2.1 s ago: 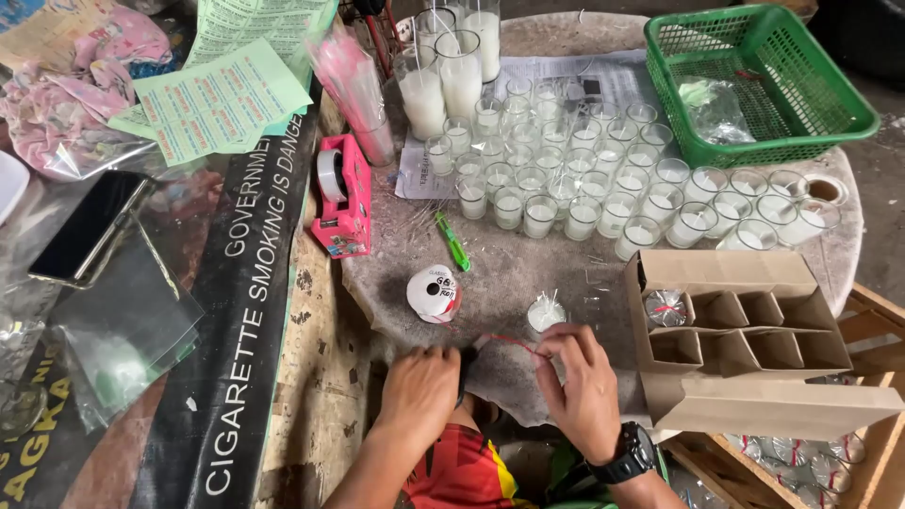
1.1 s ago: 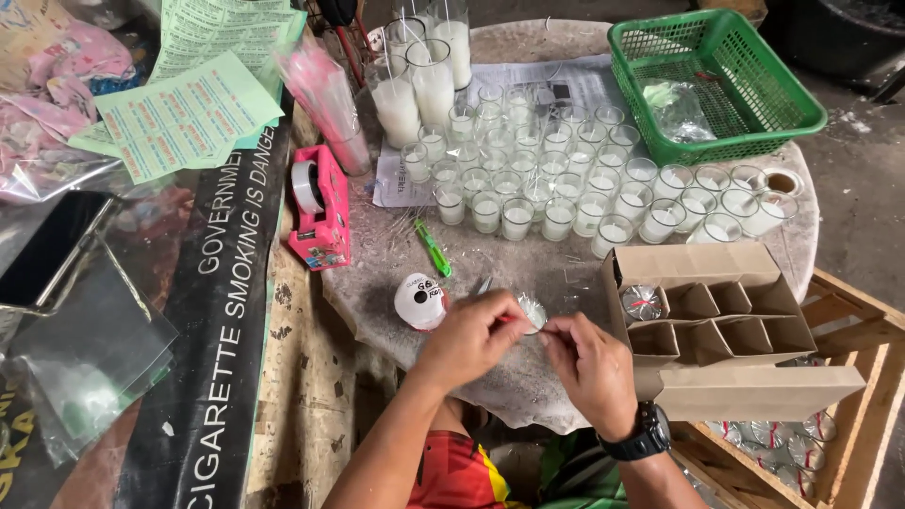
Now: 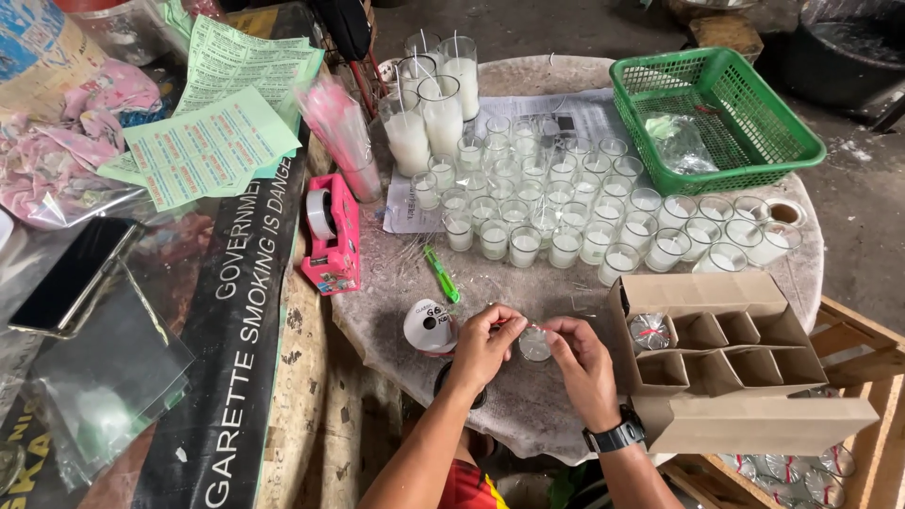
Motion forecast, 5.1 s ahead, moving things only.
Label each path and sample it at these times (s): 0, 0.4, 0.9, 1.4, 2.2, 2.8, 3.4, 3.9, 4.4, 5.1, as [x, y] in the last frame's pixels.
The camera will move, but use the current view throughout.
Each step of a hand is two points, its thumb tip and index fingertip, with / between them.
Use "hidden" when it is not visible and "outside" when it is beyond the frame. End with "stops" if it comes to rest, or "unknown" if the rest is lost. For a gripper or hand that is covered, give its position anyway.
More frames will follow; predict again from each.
left hand: [524, 320]/[522, 328] [518, 338]/[515, 338] [520, 335]/[517, 331] [535, 360]/[530, 361] [538, 348]/[535, 350] [528, 333]/[513, 335] [521, 341]/[517, 348] [521, 342]/[520, 346] [513, 379]/[503, 384] [516, 385]/[502, 393]
right hand: [550, 334]/[545, 329] [560, 348]/[563, 348] [556, 341]/[565, 341] [557, 349]/[558, 340] [542, 355]/[536, 339] [540, 346]/[539, 345] [542, 348]/[537, 346] [533, 353]/[535, 349] [544, 352]/[538, 352] [523, 355]/[517, 335]

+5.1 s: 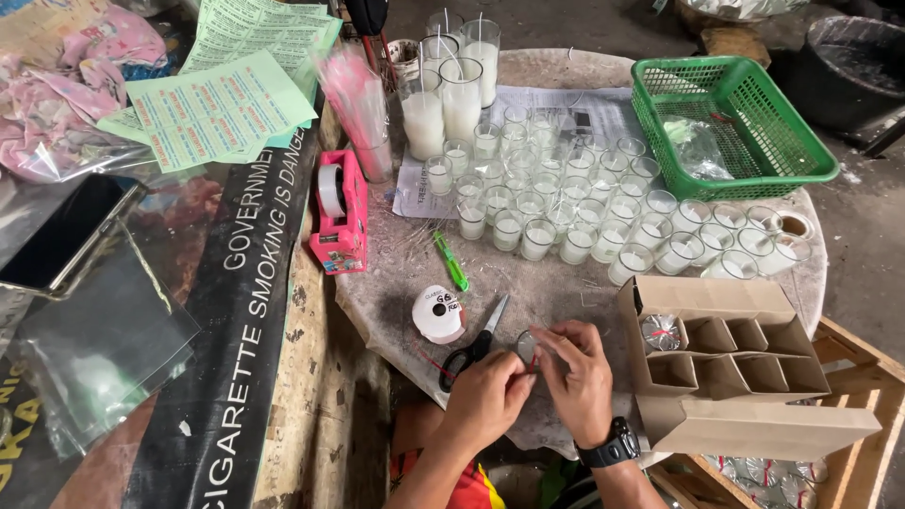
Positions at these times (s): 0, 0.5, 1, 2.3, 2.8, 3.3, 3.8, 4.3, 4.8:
black-handled scissors: [477, 346] [477, 346] [494, 339] [543, 418] [548, 393] [500, 362] [500, 354] [516, 349] [498, 326]
left hand: [529, 377]/[515, 384] [539, 392]/[525, 403] [484, 366]/[482, 356] [533, 479]/[542, 442] [545, 442]/[503, 423] [458, 400]/[467, 346] [443, 382]/[466, 330] [471, 354]/[487, 323] [450, 366]/[461, 310]
right hand: [539, 348]/[534, 327] [536, 336]/[527, 330] [519, 367]/[552, 318] [566, 356]/[564, 357] [570, 354]/[568, 356] [557, 343]/[550, 329] [551, 337]/[539, 331] [550, 334]/[544, 328] [558, 351]/[568, 335]

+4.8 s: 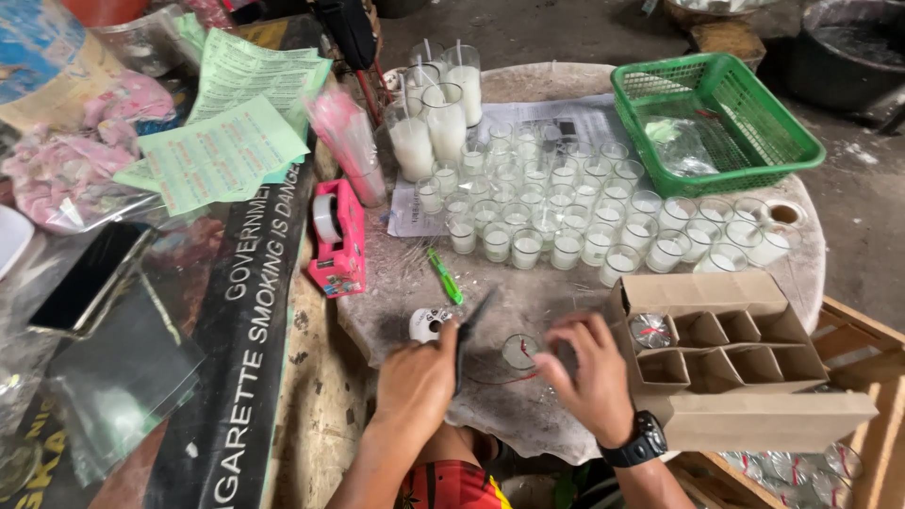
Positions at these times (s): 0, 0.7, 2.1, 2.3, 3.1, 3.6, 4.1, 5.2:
black-handled scissors: [465, 335] [487, 360] [513, 332] stops
small wrapped glass candle: [520, 351] [737, 317] [695, 331] stops
small wrapped glass candle: [461, 233] [461, 233] [460, 239] [462, 234] [559, 364] [561, 367] [561, 379] [553, 369]
left hand: [439, 377]/[448, 323] [489, 398]/[477, 355] [468, 250]/[463, 229] [464, 245]/[462, 234] [564, 352]/[561, 354] [569, 374]/[570, 369] [449, 409]/[452, 405] [431, 210]/[429, 216]
right hand: [537, 356]/[550, 341] [729, 338]/[760, 290] [567, 435]/[560, 372] [578, 439]/[569, 398] [553, 388]/[567, 339] [547, 392]/[570, 347] [553, 404]/[579, 362] [561, 375]/[573, 342]

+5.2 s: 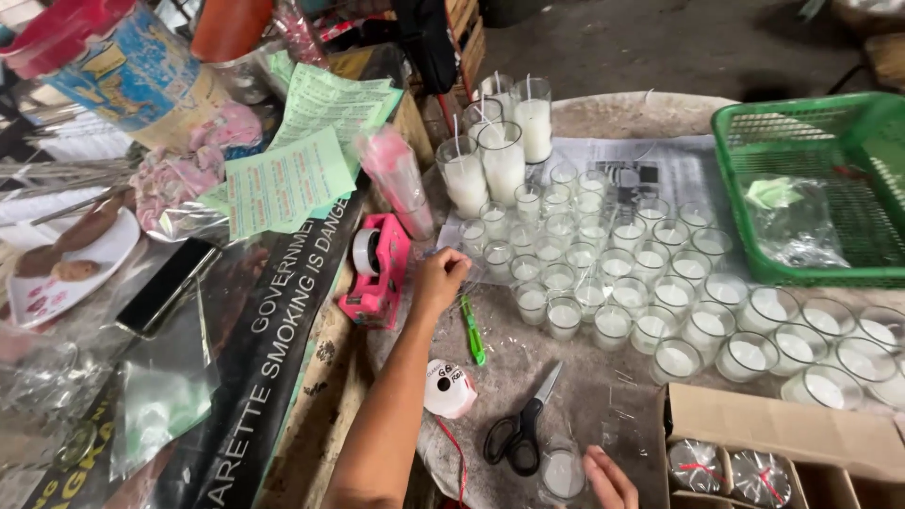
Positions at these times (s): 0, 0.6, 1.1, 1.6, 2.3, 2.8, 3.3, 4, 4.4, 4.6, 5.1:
small wrapped glass candle: [561, 471] [561, 471] [561, 471] [561, 471] [561, 471] [559, 485] [556, 486] [563, 484] [564, 491] [566, 486] [560, 491]
left hand: [467, 263]/[465, 268] [410, 315]/[410, 319] outside [499, 477]/[515, 473] [447, 409]/[469, 409] outside/[545, 460] [539, 500]/[533, 480] [547, 491]/[545, 493] [545, 497]/[535, 497] [547, 488]/[541, 486] [545, 494]/[542, 479]
right hand: [563, 492]/[586, 456] outside outside outside/[545, 478] outside/[589, 488] outside/[574, 461] [544, 504]/[552, 490] outside/[572, 460] [560, 503]/[552, 476] [568, 499]/[560, 473] [564, 508]/[556, 487]

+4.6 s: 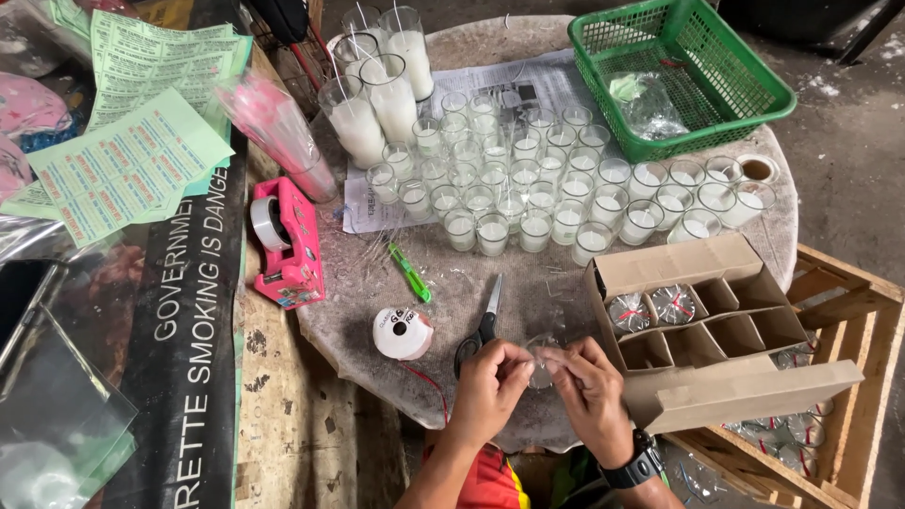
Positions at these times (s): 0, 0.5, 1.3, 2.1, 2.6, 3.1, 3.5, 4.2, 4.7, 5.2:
small wrapped glass candle: [539, 368] [535, 374] [533, 381] [532, 419] [539, 391] [541, 393] [541, 367] [543, 377] [550, 336] [555, 334]
left hand: [532, 365]/[526, 367] [532, 370]/[524, 362] [531, 371]/[524, 375] [493, 342]/[492, 357] [468, 315]/[461, 328] [537, 350]/[522, 355] [560, 421]/[553, 443] [535, 327]/[530, 330] [562, 416]/[561, 420] [566, 409]/[562, 417]
right hand: [553, 365]/[539, 349] [552, 375]/[540, 361] [542, 385]/[531, 355] [537, 418]/[525, 408] [549, 384]/[526, 385] [569, 378]/[549, 380] [586, 351]/[570, 349] [589, 362]/[573, 369] [598, 326]/[587, 330] [604, 335]/[598, 324]

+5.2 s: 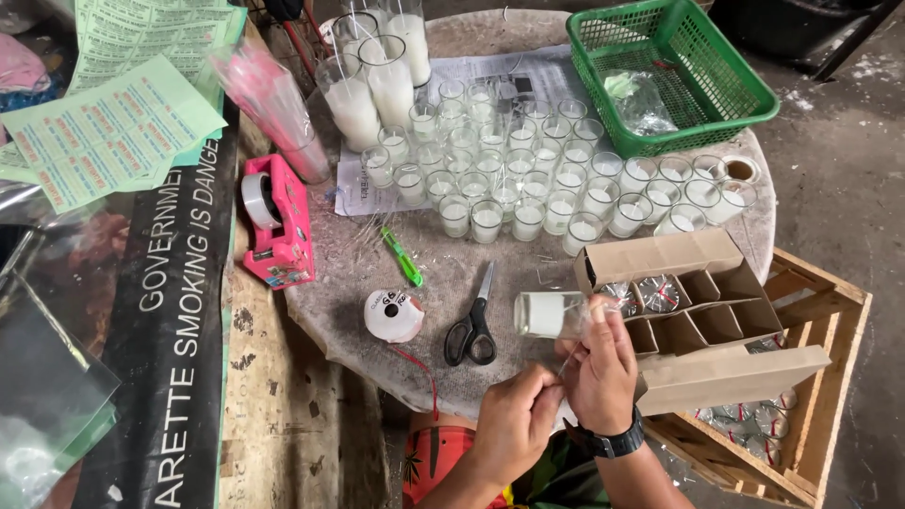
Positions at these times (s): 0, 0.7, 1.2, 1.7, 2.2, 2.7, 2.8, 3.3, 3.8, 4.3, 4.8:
small wrapped glass candle: [547, 315] [531, 347] [522, 350] [527, 352] [528, 361] stops
left hand: [557, 386]/[553, 394] [515, 374]/[511, 398] [504, 370]/[501, 390] [454, 332]/[456, 297] [517, 350]/[514, 349] [534, 346]/[522, 347] [533, 345]/[523, 330] [521, 352]/[513, 364] [520, 357]/[504, 365] [528, 345]/[507, 350] [528, 335]/[503, 336]
right hand: [594, 317]/[589, 306] [539, 341]/[538, 346] [547, 359]/[538, 348] [529, 351]/[521, 354] [529, 352]/[522, 348] [538, 355]/[531, 350] [542, 356]/[533, 350] [540, 361]/[536, 350] [536, 383]/[545, 383] [568, 427]/[571, 443] [562, 411]/[561, 429]

